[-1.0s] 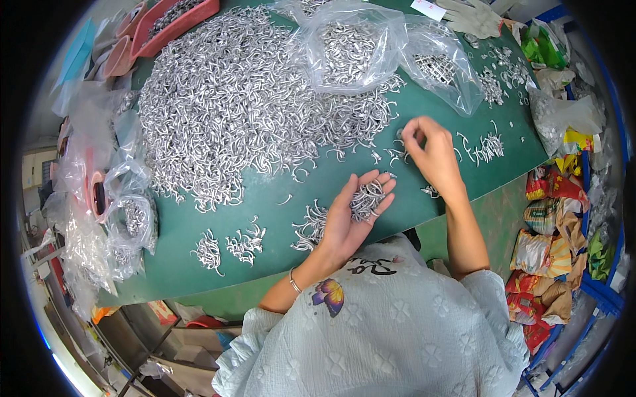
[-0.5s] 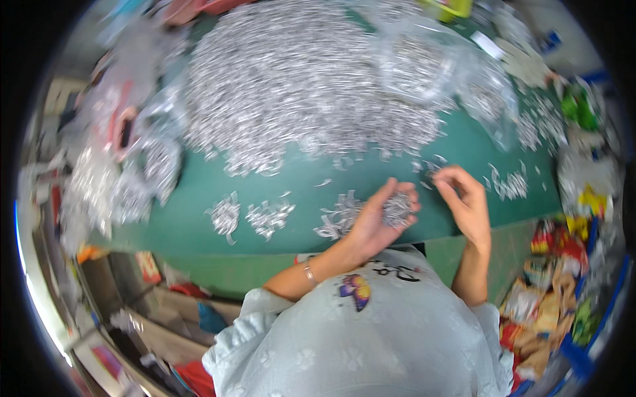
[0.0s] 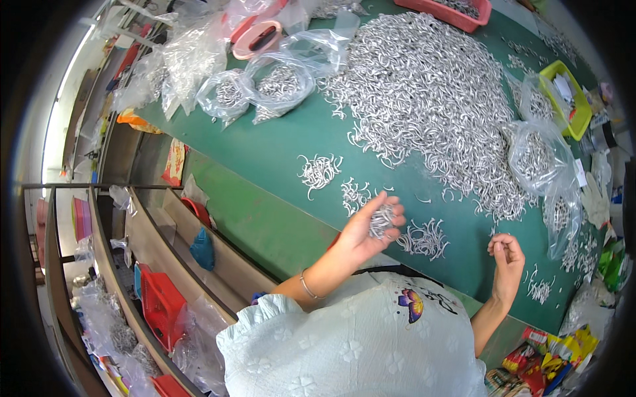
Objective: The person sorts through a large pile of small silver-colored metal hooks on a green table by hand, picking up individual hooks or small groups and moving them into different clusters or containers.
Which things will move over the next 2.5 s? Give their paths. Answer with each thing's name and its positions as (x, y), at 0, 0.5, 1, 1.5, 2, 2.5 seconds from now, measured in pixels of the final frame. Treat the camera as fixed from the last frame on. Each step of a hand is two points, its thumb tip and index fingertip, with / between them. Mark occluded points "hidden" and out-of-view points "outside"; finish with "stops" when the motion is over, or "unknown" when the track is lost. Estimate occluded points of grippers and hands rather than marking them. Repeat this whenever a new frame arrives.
handful of silver metal hooks: (382, 220) (294, 201) (270, 192) (232, 140) (231, 149) (229, 91)
left hand: (381, 192)/(391, 199) (281, 182)/(285, 183) (255, 179)/(257, 175) (215, 136)/(217, 128) (216, 147)/(217, 136) (205, 84)/(217, 76)
right hand: (495, 242)/(493, 240) (448, 230)/(446, 221) (396, 233)/(392, 223) (391, 223)/(386, 212) (343, 202)/(333, 169) (348, 200)/(343, 171)

